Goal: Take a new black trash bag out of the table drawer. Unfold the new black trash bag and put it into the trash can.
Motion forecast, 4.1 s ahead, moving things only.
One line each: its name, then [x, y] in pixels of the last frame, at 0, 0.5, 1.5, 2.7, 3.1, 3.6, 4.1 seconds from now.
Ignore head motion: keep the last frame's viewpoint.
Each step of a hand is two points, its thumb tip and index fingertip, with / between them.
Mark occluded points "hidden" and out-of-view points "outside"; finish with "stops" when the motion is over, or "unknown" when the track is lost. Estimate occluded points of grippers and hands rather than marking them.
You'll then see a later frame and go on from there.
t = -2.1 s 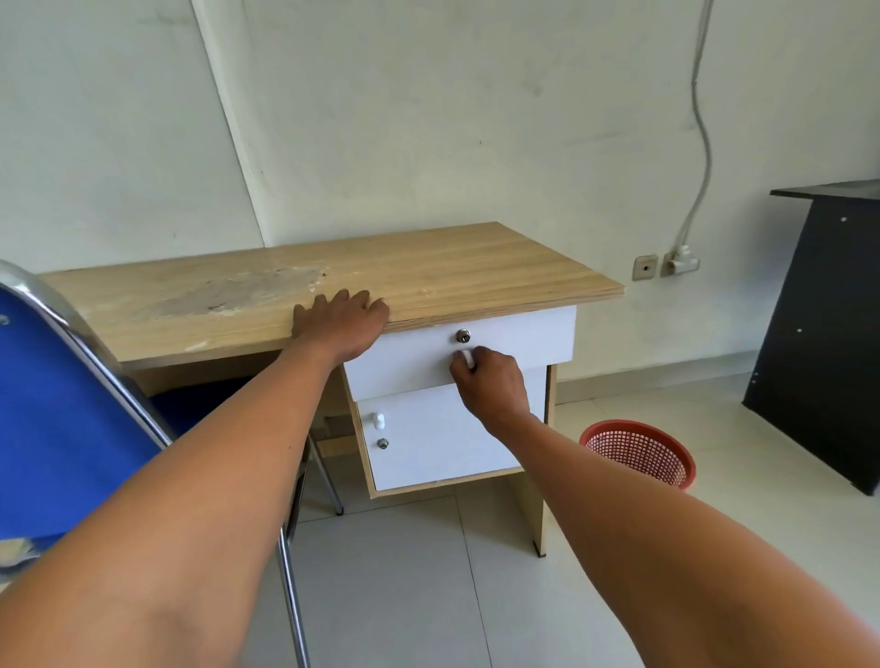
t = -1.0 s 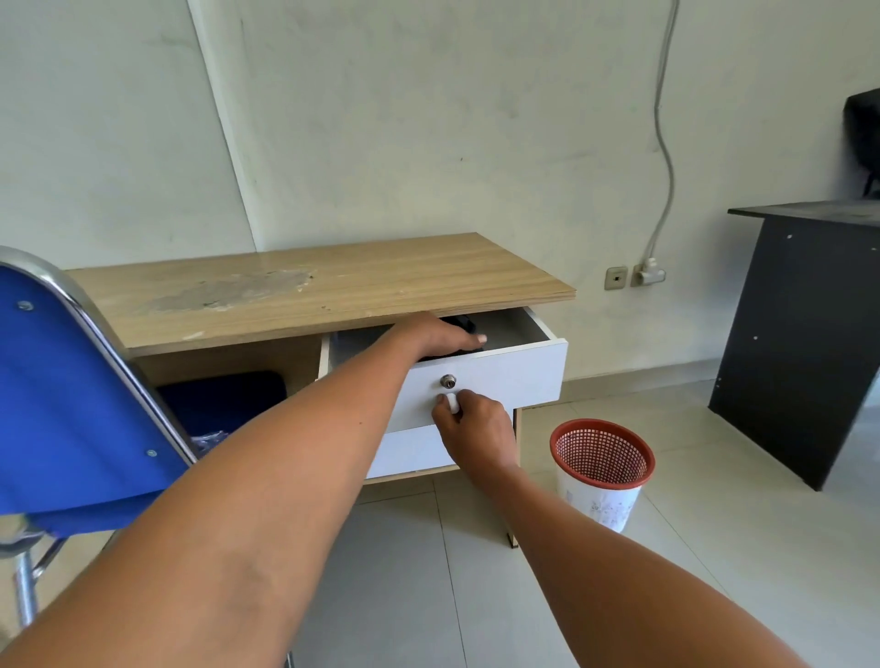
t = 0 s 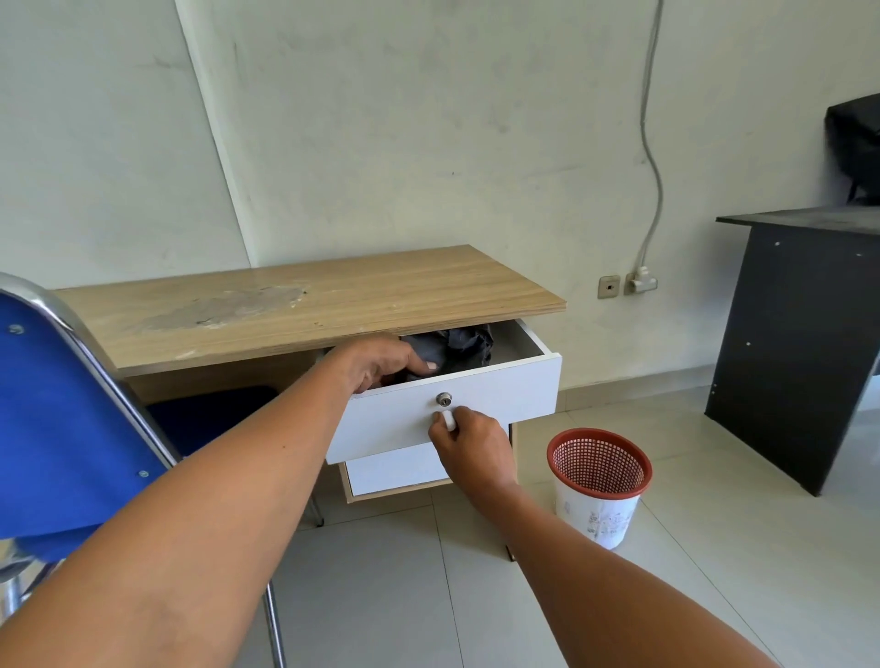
white desk drawer: [444, 406] [446, 407] [427, 355] [421, 367] stops
black trash bag: [448, 350] [455, 328] [351, 280] [366, 244] [392, 256] [411, 247] [424, 108]
left hand: [439, 376]/[426, 382] [430, 338]/[427, 334] [323, 302]/[313, 297] [346, 274]/[353, 279] [368, 245]/[380, 263] [405, 245]/[403, 242] [381, 68]/[388, 75]
right hand: [443, 416]/[455, 444] [443, 416]/[456, 444] [417, 353]/[425, 372] [395, 236]/[379, 266] [409, 262]/[405, 271] [438, 244]/[426, 254] [504, 77]/[509, 89]

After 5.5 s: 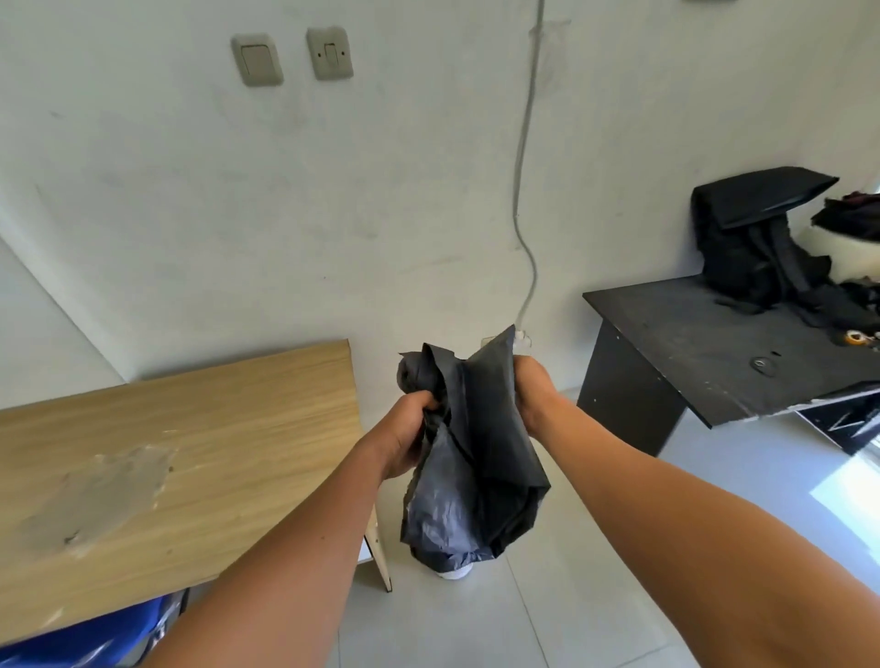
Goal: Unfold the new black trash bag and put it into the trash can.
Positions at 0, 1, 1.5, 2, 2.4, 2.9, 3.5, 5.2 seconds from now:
black trash bag: [467, 455] [474, 410] [466, 430] [446, 463] [432, 502] [439, 525] [431, 524] [460, 523]
left hand: [441, 414]/[462, 422] [434, 372]/[455, 380] [452, 422]/[464, 422] [411, 447]/[420, 442] [405, 466]/[409, 470] [416, 506]/[422, 507] [420, 512]/[424, 503] [463, 505]/[468, 516]
right hand: [500, 361]/[497, 373] [483, 429]/[476, 386] [469, 440]/[472, 414] [473, 442]/[473, 445] [472, 503]/[472, 498] [456, 536]/[458, 498] [452, 553]/[451, 540] [458, 515]/[456, 522]

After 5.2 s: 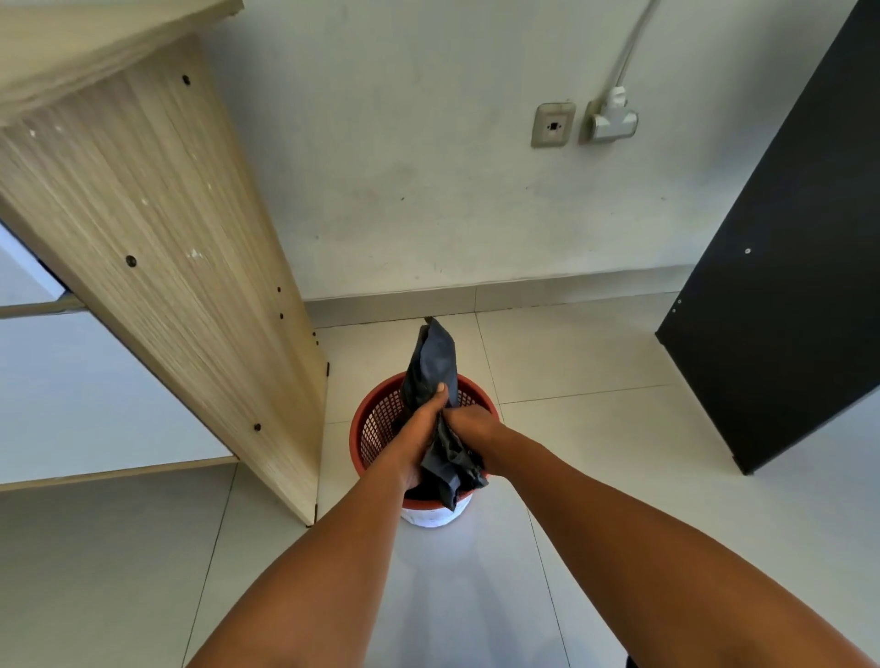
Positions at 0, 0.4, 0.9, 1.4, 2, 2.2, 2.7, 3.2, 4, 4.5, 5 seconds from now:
black trash bag: [440, 420] [433, 425] [443, 408] [446, 414] [448, 412] [440, 414] [434, 425] [430, 426] [421, 435] [417, 450] [435, 458]
left hand: [450, 382]/[460, 414] [428, 398]/[436, 400] [372, 393]/[380, 399] [371, 390]/[368, 401] [398, 403]/[366, 412] [408, 355]/[395, 369] [413, 384]/[408, 385] [394, 361]/[391, 380] [426, 434]/[428, 423] [414, 472]/[404, 415] [401, 481]/[388, 416]
right hand: [437, 403]/[434, 419] [432, 386]/[435, 399] [512, 393]/[510, 398] [496, 337]/[502, 354] [472, 380]/[469, 368] [455, 385]/[436, 377] [444, 394]/[428, 374] [463, 412]/[440, 403] [435, 488]/[430, 485] [469, 502]/[437, 492] [532, 495]/[523, 495]

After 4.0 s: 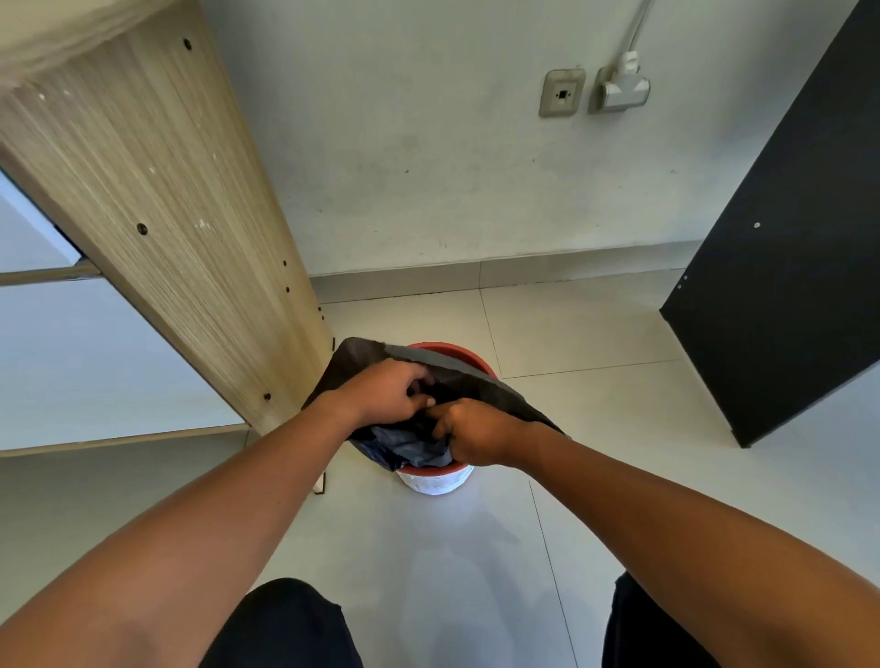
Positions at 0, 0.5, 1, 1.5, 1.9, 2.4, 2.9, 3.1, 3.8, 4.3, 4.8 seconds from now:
black trash bag: [426, 405] [422, 420] [440, 428] [435, 432] [431, 426] [436, 441] [437, 442] [431, 450] [436, 446] [438, 486] [443, 506]
left hand: [431, 403]/[433, 393] [419, 440]/[410, 386] [407, 449]/[393, 387] [405, 478]/[382, 394] [410, 481]/[384, 393] [399, 500]/[376, 398] [414, 432]/[366, 411] [376, 401]/[350, 397] [361, 412]/[351, 411] [410, 405]/[396, 426] [415, 415]/[410, 419]
right hand: [439, 455]/[434, 452] [472, 468]/[441, 458] [534, 462]/[525, 463] [513, 469]/[507, 443] [481, 487]/[456, 474] [527, 502]/[503, 492] [492, 450]/[490, 447] [495, 452]/[492, 448] [497, 430]/[496, 426] [480, 415]/[485, 431] [476, 419]/[484, 432]

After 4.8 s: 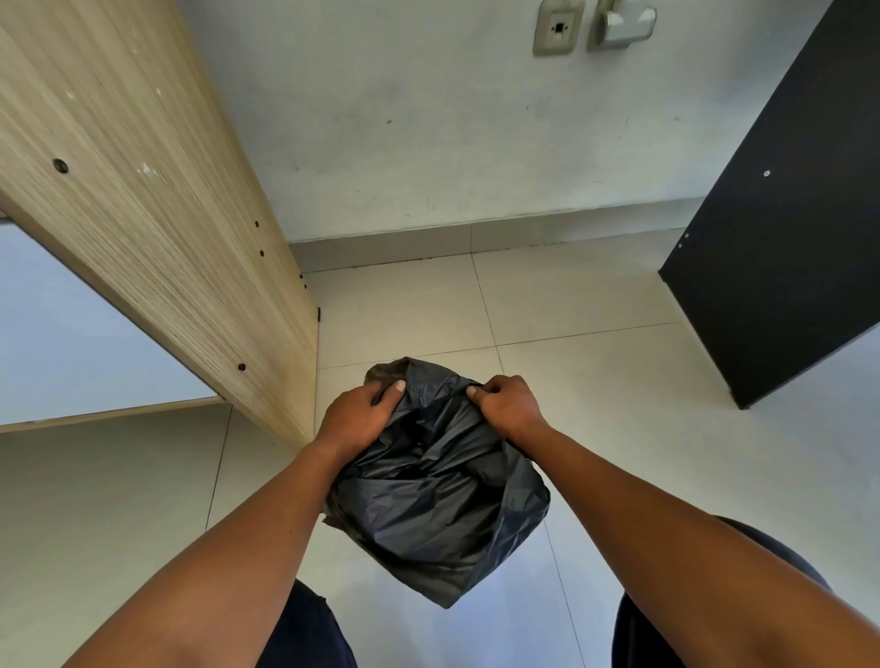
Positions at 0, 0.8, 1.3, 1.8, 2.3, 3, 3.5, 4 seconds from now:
black trash bag: [435, 477] [442, 488] [446, 492] [449, 497] [443, 465] [428, 454] [436, 456] [442, 478]
left hand: [403, 383]/[399, 388] [407, 380]/[374, 415] [401, 383]/[384, 414] [398, 382]/[391, 432] [359, 381]/[365, 426] [333, 390]/[350, 432] [340, 398]/[358, 435] [408, 377]/[412, 358]
right hand: [468, 386]/[477, 400] [471, 387]/[485, 411] [468, 387]/[486, 401] [449, 395]/[469, 401] [521, 427]/[523, 427] [496, 383]/[490, 408] [490, 422]/[492, 417] [500, 426]/[487, 418]

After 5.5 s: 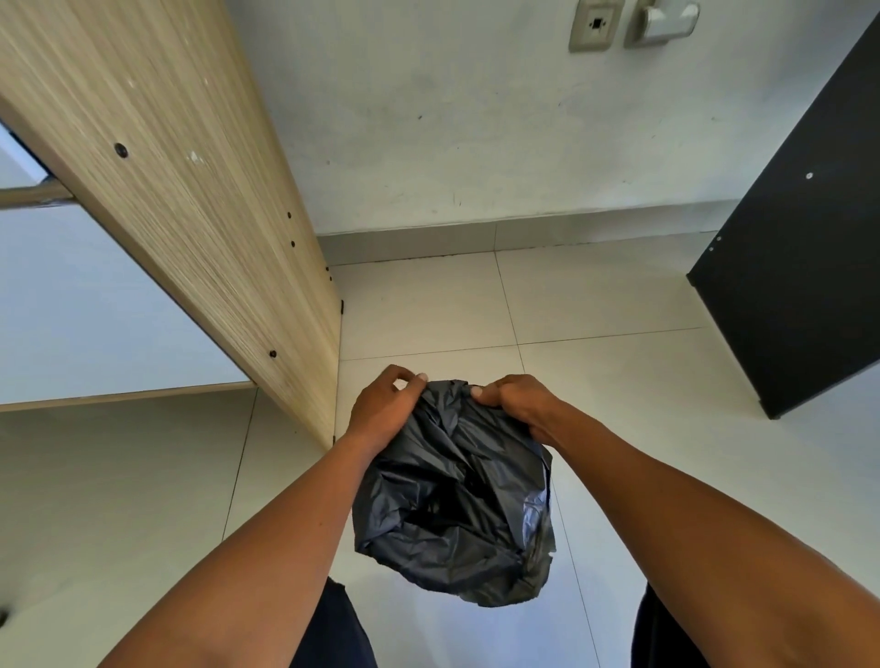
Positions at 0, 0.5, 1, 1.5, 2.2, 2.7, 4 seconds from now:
black trash bag: [457, 492] [463, 440] [458, 439] [458, 459] [462, 469] [465, 466] [460, 473]
left hand: [430, 374]/[417, 391] [398, 371]/[380, 398] [390, 374]/[376, 403] [455, 373]/[452, 349] [427, 371]/[421, 384] [429, 373]/[419, 376] [434, 442]/[447, 444]
right hand: [468, 393]/[479, 402] [515, 392]/[519, 407] [524, 393]/[519, 405] [486, 394]/[497, 404] [526, 409]/[526, 414] [494, 389]/[500, 397] [456, 480]/[453, 463]

